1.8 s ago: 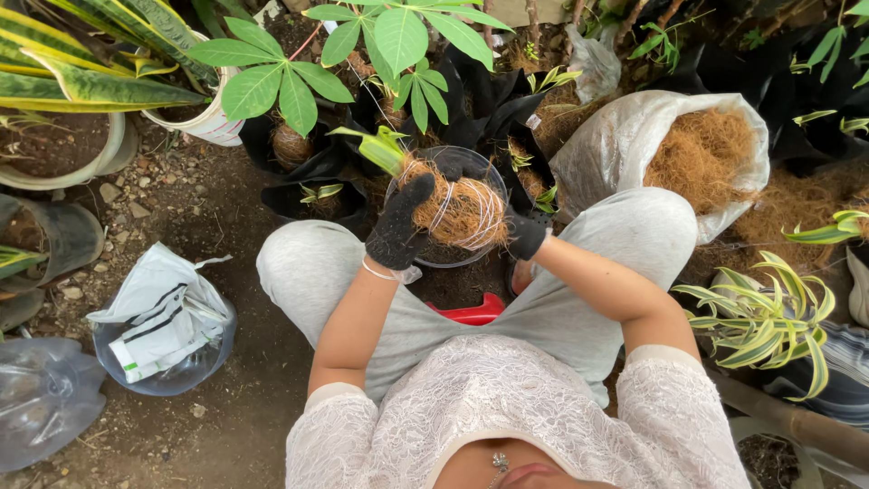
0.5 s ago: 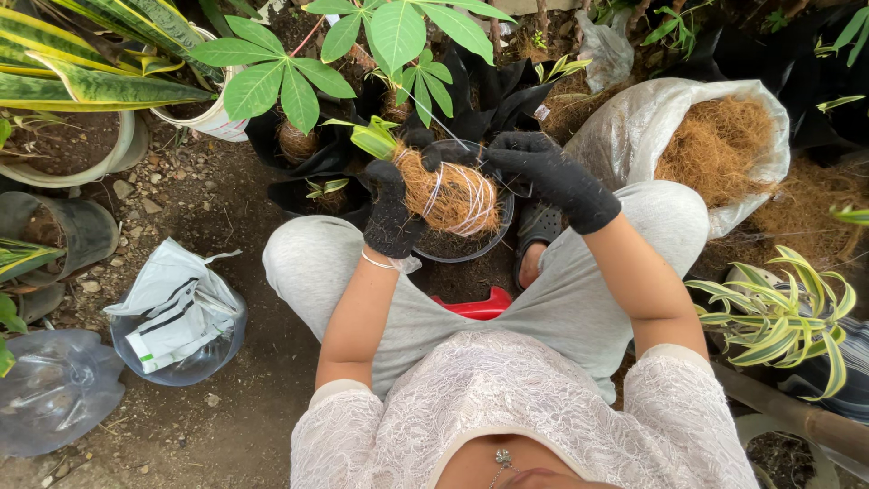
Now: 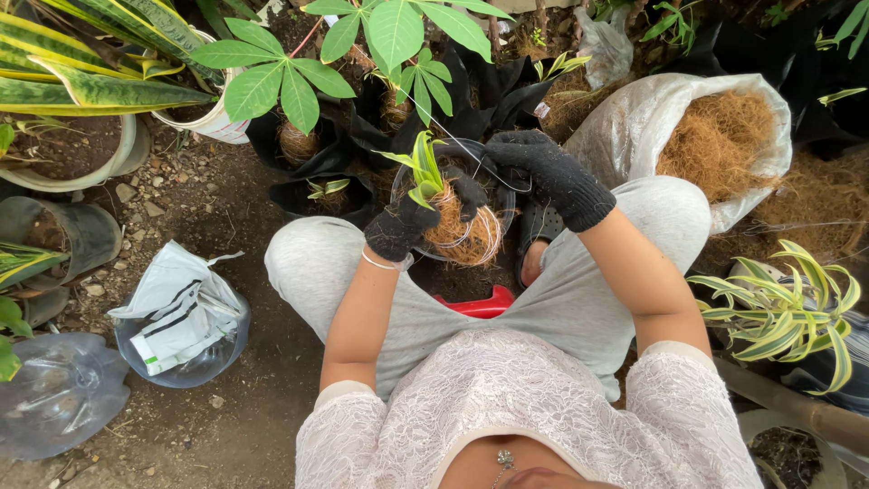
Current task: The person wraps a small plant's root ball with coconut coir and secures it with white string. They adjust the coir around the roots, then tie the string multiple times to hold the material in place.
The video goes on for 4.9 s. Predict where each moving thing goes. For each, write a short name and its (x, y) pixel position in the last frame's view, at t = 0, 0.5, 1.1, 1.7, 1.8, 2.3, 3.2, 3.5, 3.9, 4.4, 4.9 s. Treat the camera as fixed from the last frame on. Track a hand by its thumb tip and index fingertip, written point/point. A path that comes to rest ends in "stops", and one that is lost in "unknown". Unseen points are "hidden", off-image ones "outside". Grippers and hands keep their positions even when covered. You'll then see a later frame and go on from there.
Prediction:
small plant with coir-wrapped root ball: (455, 224) (443, 184) (438, 210) (447, 180) (447, 179) (405, 162) (331, 159) (337, 161) (342, 162) (334, 161) (451, 248)
white string: (471, 153) (470, 148) (498, 164) (474, 143) (470, 148) (454, 188) (422, 180) (436, 165) (455, 160) (435, 179) (454, 166)
left hand: (449, 204)/(465, 185) (414, 168)/(415, 156) (421, 164)/(434, 160) (441, 161)/(437, 149) (438, 159)/(435, 146) (379, 160)/(382, 138) (308, 171)/(299, 150) (300, 168)/(300, 147) (300, 167)/(309, 143) (281, 163)/(293, 142) (451, 235)/(452, 200)
right hand: (493, 151)/(485, 159) (505, 152)/(498, 158) (531, 153)/(533, 156) (504, 153)/(493, 145) (494, 166)/(483, 155) (450, 261)/(418, 221) (482, 187)/(472, 179) (495, 177)/(491, 162) (515, 167)/(514, 160) (493, 202)/(483, 187) (480, 209)/(469, 193)

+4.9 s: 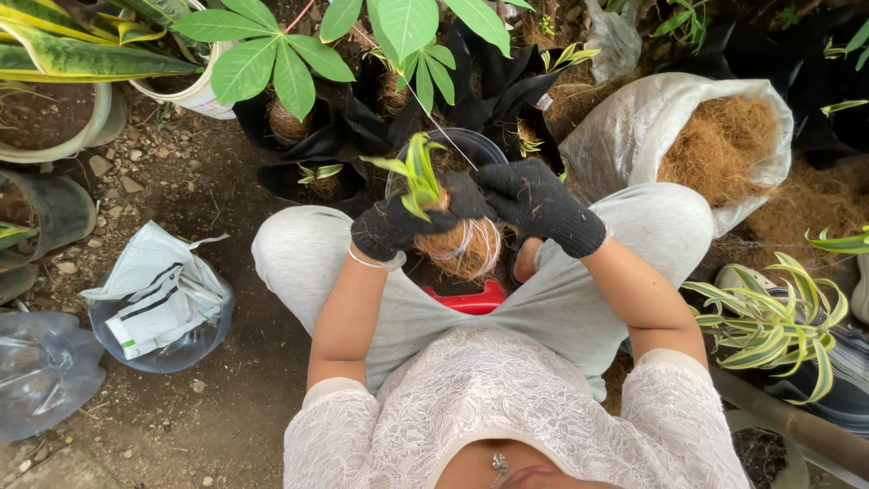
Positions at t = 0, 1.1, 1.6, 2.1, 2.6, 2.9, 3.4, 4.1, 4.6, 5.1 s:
small plant with coir-wrapped root ball: (451, 236) (440, 190) (431, 156) (422, 153) (404, 156) (445, 192) (447, 196) (462, 132) (428, 133) (455, 170)
white string: (459, 152) (490, 129) (448, 163) (431, 175) (417, 159) (410, 117) (425, 119) (472, 150) (486, 146) (509, 161)
left hand: (452, 223)/(454, 187) (417, 166)/(429, 142) (405, 158)/(404, 136) (379, 143)/(393, 130) (341, 134)/(358, 117) (419, 159)/(429, 150) (409, 168)/(420, 153) (375, 117)/(393, 94) (410, 145)/(424, 127) (421, 182)/(431, 159)
right hand: (484, 198)/(473, 181) (520, 140)/(518, 137) (462, 192)/(459, 179) (443, 221)/(436, 203) (455, 207)/(449, 211) (478, 190)/(461, 158) (477, 173)/(453, 156) (485, 182)/(485, 122) (501, 178)/(493, 132) (532, 160)/(537, 148)

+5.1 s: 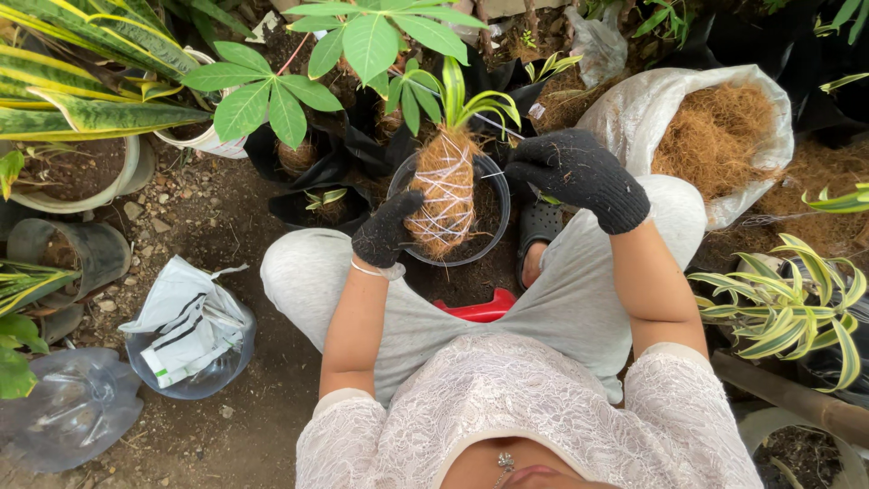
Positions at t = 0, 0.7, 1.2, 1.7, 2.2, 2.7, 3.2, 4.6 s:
small plant with coir-wrapped root ball: (444, 187) (441, 164) (475, 203) (484, 228) (460, 200) (446, 196) (441, 189) (439, 219)
white string: (489, 174) (478, 169) (475, 151) (459, 165) (422, 156) (472, 153) (506, 135) (508, 131)
left hand: (412, 202)/(421, 179) (451, 197)/(426, 139) (471, 235)/(470, 182) (459, 238)/(480, 186) (456, 242)/(442, 170) (443, 230)/(435, 176) (440, 223)/(434, 168) (432, 246)/(427, 193)
right hand: (510, 170)/(514, 159) (509, 185)/(507, 175) (507, 193)/(493, 181) (504, 214)/(481, 200) (495, 208)/(482, 179) (511, 152)/(504, 148) (568, 123)/(557, 134) (525, 188)/(513, 174)

